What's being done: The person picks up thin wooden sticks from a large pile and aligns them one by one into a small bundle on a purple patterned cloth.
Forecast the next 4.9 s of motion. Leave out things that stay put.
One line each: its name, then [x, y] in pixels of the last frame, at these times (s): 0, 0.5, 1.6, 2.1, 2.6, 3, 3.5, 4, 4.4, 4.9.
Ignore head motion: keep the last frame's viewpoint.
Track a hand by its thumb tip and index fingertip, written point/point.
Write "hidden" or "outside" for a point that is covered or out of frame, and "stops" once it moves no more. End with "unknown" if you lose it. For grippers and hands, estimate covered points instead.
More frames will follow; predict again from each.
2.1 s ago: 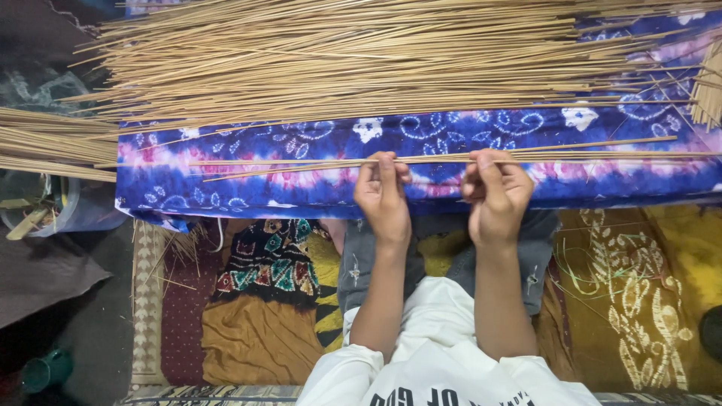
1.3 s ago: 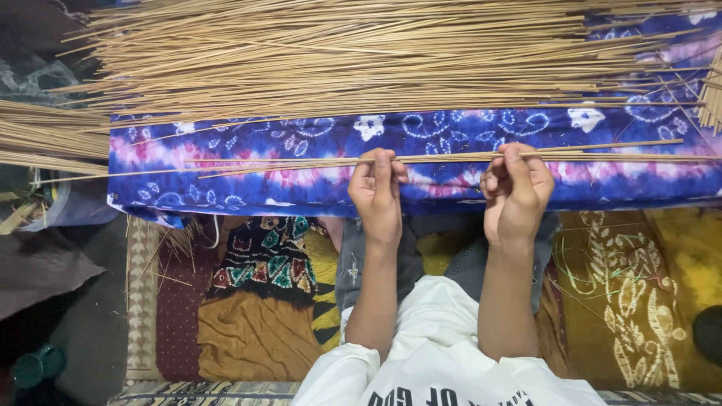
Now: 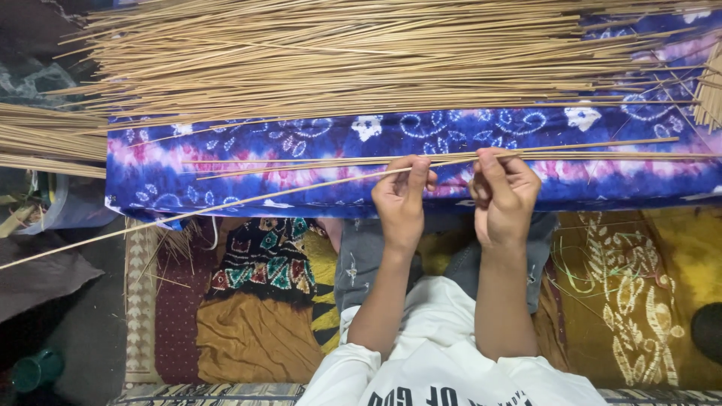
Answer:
thin wooden stick: [248, 201] [216, 190] [200, 182] [206, 177] [213, 195] [220, 198] [215, 171] [219, 156] [221, 165] [224, 179]
left hand: [423, 163]/[426, 160] [435, 164]/[436, 163] [441, 166]/[442, 163] [413, 161]/[417, 159] [418, 162]/[422, 157] [419, 162]/[423, 160] [421, 164]/[424, 170] [424, 164]/[428, 174] [422, 161]/[426, 172] [436, 169]/[439, 171]
right hand: [486, 154]/[481, 151] [453, 166]/[451, 163] [456, 169]/[453, 163] [474, 162]/[469, 153] [469, 165]/[471, 149] [469, 160]/[480, 152] [467, 166]/[469, 167] [482, 164]/[475, 169] [463, 172]/[467, 163] [484, 159]/[473, 174]

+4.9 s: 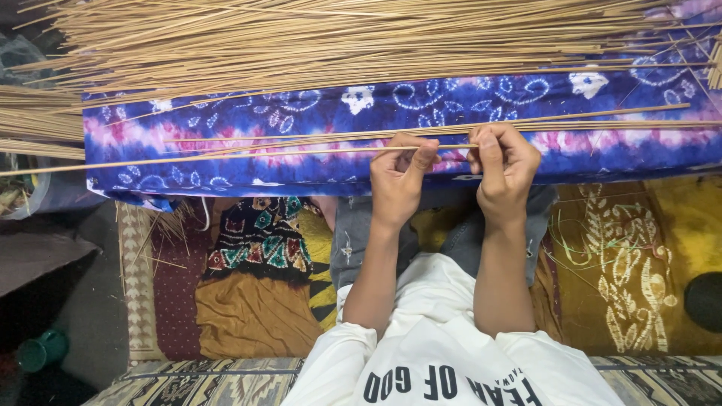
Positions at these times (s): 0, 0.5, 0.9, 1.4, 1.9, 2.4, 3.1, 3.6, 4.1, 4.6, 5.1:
thin wooden stick: [205, 158] [197, 141] [204, 147] [205, 142] [211, 136] [205, 125] [206, 125] [228, 143] [275, 149] [328, 140] [396, 140]
left hand: [434, 143]/[437, 145] [424, 137]/[431, 141] [422, 137]/[437, 140] [402, 134]/[423, 145] [389, 132]/[408, 138] [377, 132]/[390, 133] [369, 130]/[379, 129] [369, 136]/[381, 134] [397, 139]/[408, 141] [381, 137]/[392, 136] [377, 140]/[393, 138]
right hand: [486, 131]/[474, 148] [465, 142]/[458, 138] [475, 143]/[472, 147] [468, 148]/[467, 153] [480, 151]/[469, 150] [466, 151]/[457, 148] [474, 149]/[462, 142] [477, 137]/[467, 133] [471, 139]/[455, 136] [469, 138]/[460, 137] [510, 144]/[573, 111]

